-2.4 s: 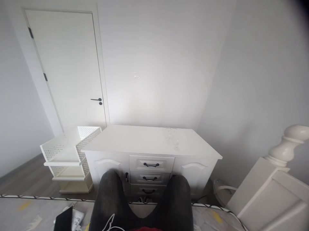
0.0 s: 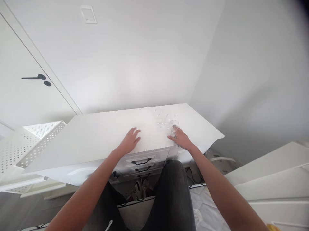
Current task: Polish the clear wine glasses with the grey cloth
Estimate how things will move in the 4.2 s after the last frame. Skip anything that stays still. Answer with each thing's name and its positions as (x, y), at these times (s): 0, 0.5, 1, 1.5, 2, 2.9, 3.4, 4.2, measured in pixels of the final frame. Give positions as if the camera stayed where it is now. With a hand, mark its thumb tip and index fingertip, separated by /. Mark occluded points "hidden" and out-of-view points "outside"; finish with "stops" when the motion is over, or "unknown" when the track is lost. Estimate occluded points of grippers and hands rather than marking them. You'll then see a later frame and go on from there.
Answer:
grey cloth: (177, 138) (174, 133) (171, 132) (159, 132) (126, 137) (111, 138) (119, 140) (139, 131)
clear wine glass: (174, 128) (173, 125) (171, 124) (159, 123) (122, 128) (106, 132) stops
clear wine glass: (171, 120) (170, 120) (167, 118) (156, 118) (120, 123) (105, 126) stops
clear wine glass: (162, 123) (162, 121) (157, 121) (116, 122) (109, 125) (95, 130) (93, 126) (93, 126)
clear wine glass: (159, 116) (160, 114) (154, 115) (113, 117) (106, 120) (90, 127) (88, 122) (88, 122)
left hand: (138, 137)/(139, 132) (159, 130)/(160, 125) (151, 129)/(153, 125) (115, 132)/(117, 128) unknown
right hand: (169, 135)/(172, 126) (166, 132)/(169, 125) (165, 131)/(166, 125) (153, 131)/(155, 126) (120, 137)/(122, 132) (107, 139)/(110, 136) (111, 144)/(116, 134) (138, 129)/(135, 128)

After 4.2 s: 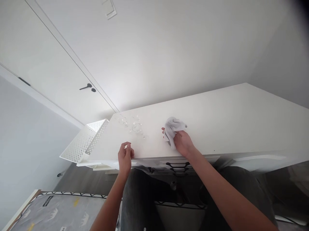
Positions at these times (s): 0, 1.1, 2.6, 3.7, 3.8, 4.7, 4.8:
grey cloth: (173, 130) (164, 137) (177, 129) (188, 122) (191, 120) (190, 120) (186, 121)
clear wine glass: (139, 130) (147, 137) (173, 129) (178, 128) stops
left hand: (130, 144)/(132, 144) (159, 138)/(151, 138) (165, 134)/(172, 126) (174, 130)/(171, 133) stops
right hand: (173, 127)/(168, 125) (169, 128)/(160, 130) (176, 129)/(174, 119) (192, 117)/(183, 118) (195, 115)/(186, 117) (195, 115)/(185, 116) (190, 118)/(183, 115)

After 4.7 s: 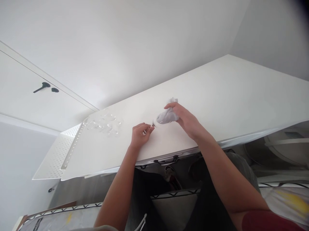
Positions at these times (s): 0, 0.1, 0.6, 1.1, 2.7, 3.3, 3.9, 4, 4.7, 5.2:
grey cloth: (168, 114) (164, 115) (165, 117) (167, 115) (179, 119) (185, 123) (162, 118) (165, 116) (149, 134) (149, 139)
clear wine glass: (157, 122) (156, 123) (158, 124) (158, 122) (166, 111) (177, 122) (163, 111) (166, 109) (144, 123) (139, 125)
left hand: (153, 126)/(152, 130) (154, 127)/(152, 131) (154, 127)/(152, 131) (153, 127)/(152, 130) (164, 120)/(164, 130) (172, 127)/(169, 134) (163, 119)/(164, 112) (159, 119)/(160, 112) (138, 123)/(150, 120) (130, 124)/(146, 118)
right hand: (172, 107)/(162, 109) (167, 112)/(160, 108) (165, 114)/(163, 101) (167, 111)/(166, 104) (173, 107)/(170, 98) (180, 106)/(180, 110) (158, 118)/(167, 100) (161, 115)/(169, 100) (151, 135)/(149, 130) (149, 135)/(147, 132)

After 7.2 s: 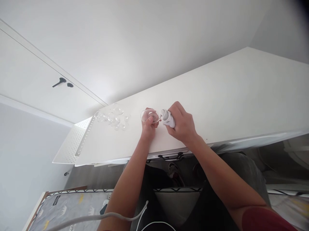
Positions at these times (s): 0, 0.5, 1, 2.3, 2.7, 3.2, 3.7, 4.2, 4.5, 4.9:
grey cloth: (168, 118) (174, 117) (177, 108) (160, 120) (159, 122) (164, 119) (169, 115) (174, 118) (175, 119) (172, 120)
left hand: (154, 116)/(156, 114) (154, 115)/(153, 114) (154, 116)/(152, 115) (156, 116)/(153, 118) (155, 116)/(153, 118) (155, 114)/(153, 116) (152, 113)/(149, 113) (144, 112)/(150, 113) (146, 113)/(151, 114) (143, 112)/(149, 115)
right hand: (166, 116)/(171, 117) (170, 107)/(170, 112) (177, 99)/(175, 103) (159, 122)/(164, 126) (162, 122)/(164, 125) (167, 116)/(167, 120) (170, 103)/(169, 110) (168, 108)/(162, 111) (168, 109)/(165, 113) (166, 111)/(163, 114)

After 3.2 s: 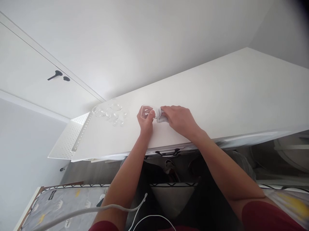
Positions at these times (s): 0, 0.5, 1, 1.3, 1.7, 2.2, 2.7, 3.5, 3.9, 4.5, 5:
grey cloth: (162, 116) (167, 111) (172, 114) (173, 115) (170, 116) (169, 116) (179, 110) hidden hidden hidden (173, 112)
clear wine glass: (148, 113) (147, 111) (146, 112) (146, 113) (144, 111) (143, 111) (145, 107) (154, 105) (164, 98) (185, 86) (190, 81)
left hand: (154, 110)/(151, 112) (150, 109)/(147, 109) (142, 107)/(149, 109) (145, 109)/(150, 110) (142, 108)/(148, 111) (141, 107)/(145, 110) (150, 107)/(141, 106) (162, 110)/(154, 101) (160, 109)/(151, 101) (144, 113)/(145, 118) (108, 127)/(114, 125)
right hand: (166, 113)/(165, 116) (169, 99)/(167, 107) (166, 104)/(161, 107) (167, 105)/(163, 109) (164, 107)/(161, 110) (166, 105)/(165, 109) (174, 109)/(169, 104) (165, 122)/(160, 117) (170, 119)/(167, 114) (180, 111)/(180, 105) (170, 108)/(176, 115)

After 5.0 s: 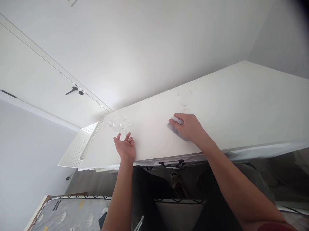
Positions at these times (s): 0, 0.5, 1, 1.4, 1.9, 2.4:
grey cloth: (175, 123) (173, 133) (175, 123) (175, 114) (176, 115) (169, 120)
clear wine glass: (124, 126) (122, 122) (146, 120) (154, 121) stops
left hand: (114, 137)/(120, 134) (115, 131)/(123, 126) (142, 122)/(141, 119) (154, 123)/(147, 119) stops
right hand: (171, 120)/(178, 126) (171, 124)/(172, 124) (179, 110)/(186, 117) (184, 107)/(191, 116) (185, 106)/(188, 109) (167, 119)/(170, 120)

